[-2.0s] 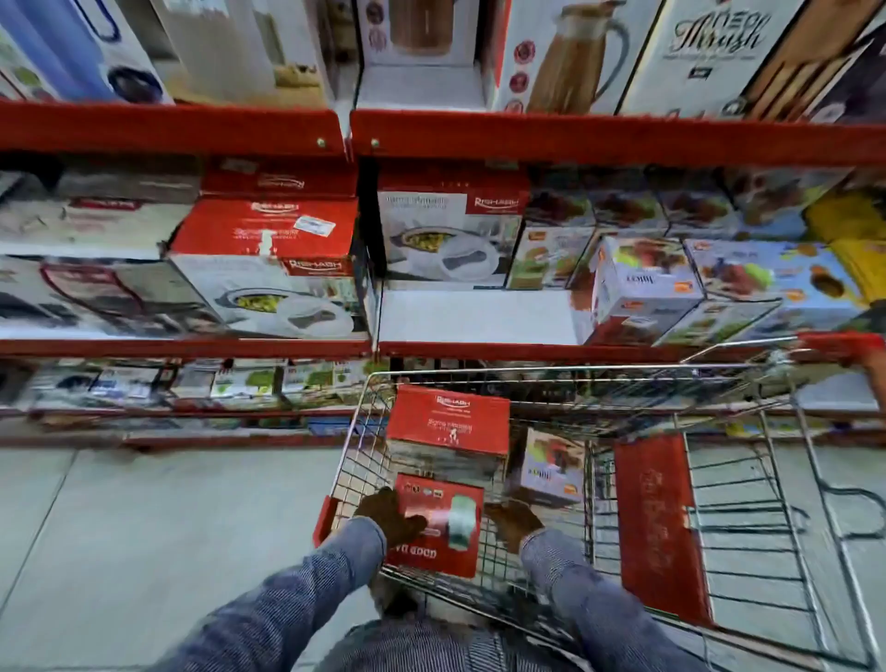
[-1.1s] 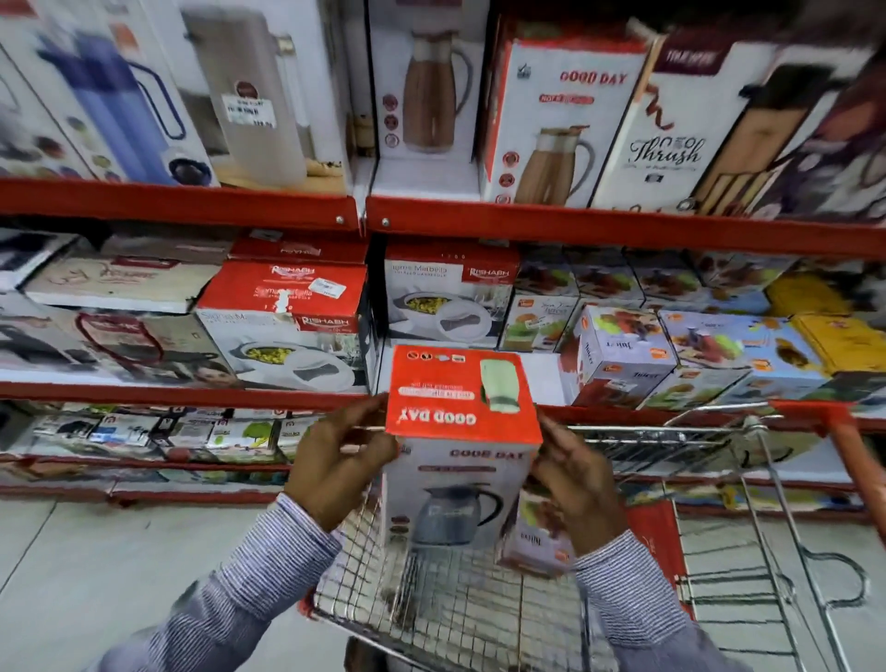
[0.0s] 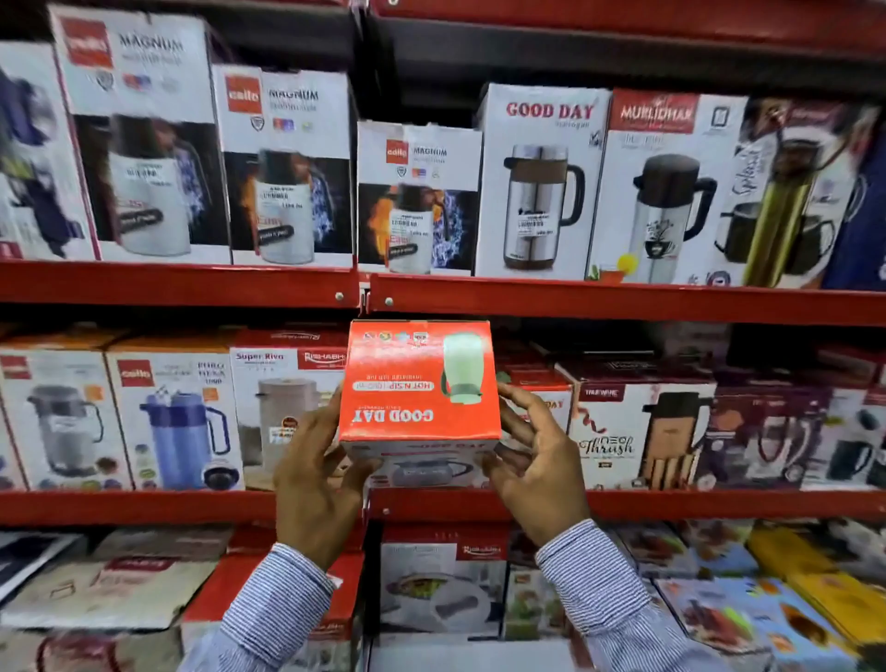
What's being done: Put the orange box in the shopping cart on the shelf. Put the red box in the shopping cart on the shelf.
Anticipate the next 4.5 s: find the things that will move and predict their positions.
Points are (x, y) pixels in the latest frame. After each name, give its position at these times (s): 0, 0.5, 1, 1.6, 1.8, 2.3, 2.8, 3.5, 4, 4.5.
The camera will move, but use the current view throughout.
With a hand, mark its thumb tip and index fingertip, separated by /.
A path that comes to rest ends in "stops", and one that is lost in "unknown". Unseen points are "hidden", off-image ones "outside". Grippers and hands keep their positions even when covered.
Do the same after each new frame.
red Rishabh casserole box: outside outside outside outside outside outside outside (468, 626) (448, 630) (442, 628)
left hand: (377, 458)/(351, 398) (382, 428)/(363, 360) (406, 408)/(379, 337) (429, 643)/(433, 552) outside outside outside (400, 633)/(374, 634) (382, 641)/(370, 627) (387, 630)/(377, 623)
right hand: (476, 458)/(494, 389) (469, 425)/(482, 358) (461, 401)/(465, 341) (489, 591)/(506, 511) outside/(534, 648) outside outside (546, 624)/(552, 610) (517, 636)/(524, 624) (503, 606)/(510, 599)

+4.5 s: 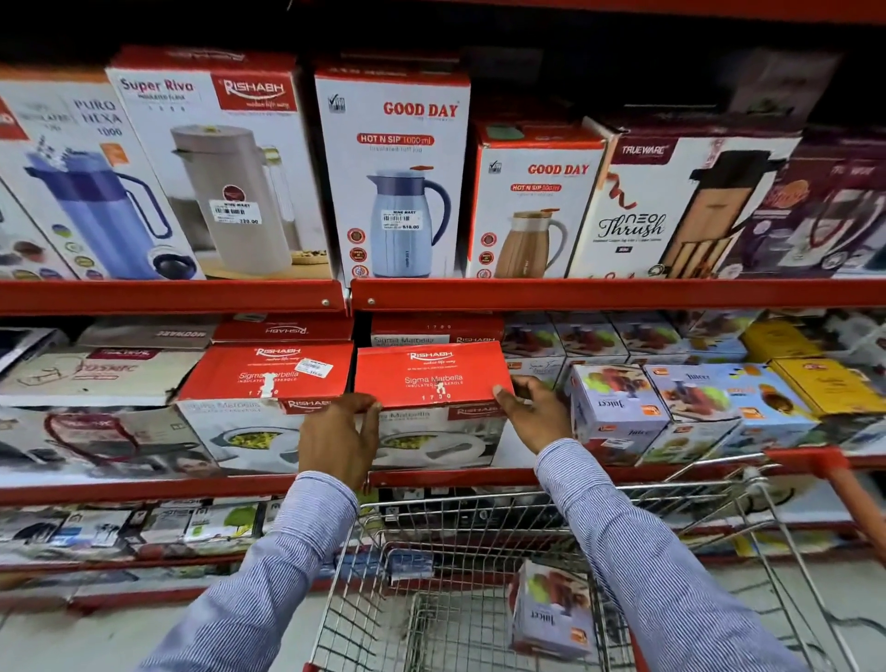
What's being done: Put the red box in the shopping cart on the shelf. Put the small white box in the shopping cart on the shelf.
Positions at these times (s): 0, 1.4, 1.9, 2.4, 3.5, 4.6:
small white juicer box: (554, 611) (562, 598) (597, 553) (608, 438) (575, 397) (577, 410)
left hand: (378, 406)/(370, 401) (564, 626)/(537, 611) (570, 553)/(556, 552) (556, 452)/(536, 433) (549, 435)/(542, 419) (537, 434)/(546, 379)
right hand: (495, 387)/(502, 381) (590, 625)/(585, 630) (619, 554)/(607, 537) (625, 453)/(620, 427) (585, 446)/(584, 409) (587, 440)/(568, 372)

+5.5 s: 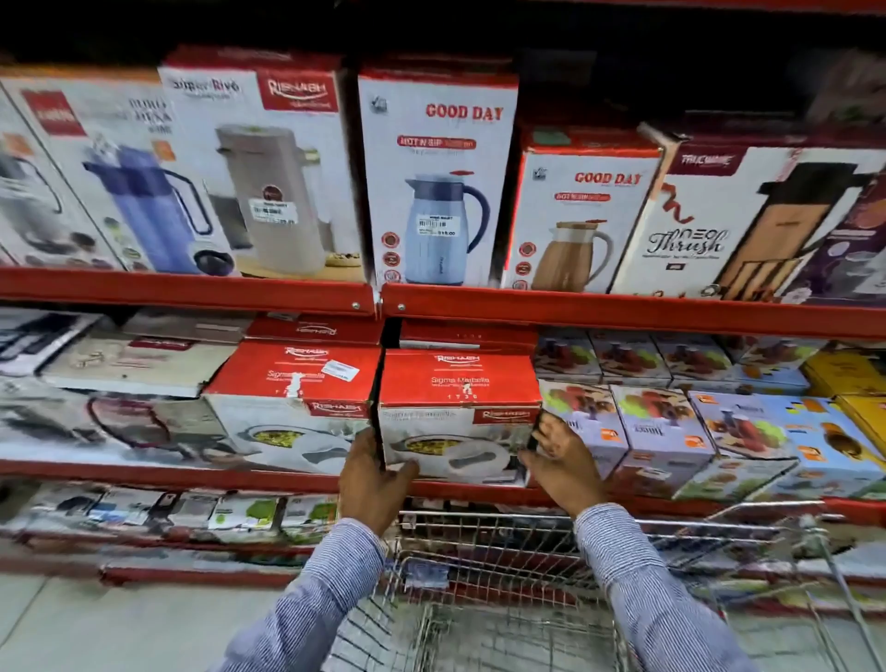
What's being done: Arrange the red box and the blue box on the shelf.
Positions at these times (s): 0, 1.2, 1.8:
left hand: (414, 463)/(388, 438) (389, 343)/(376, 316) (413, 298)/(382, 269)
right hand: (515, 454)/(535, 413) (498, 343)/(510, 301) (468, 305)/(492, 262)

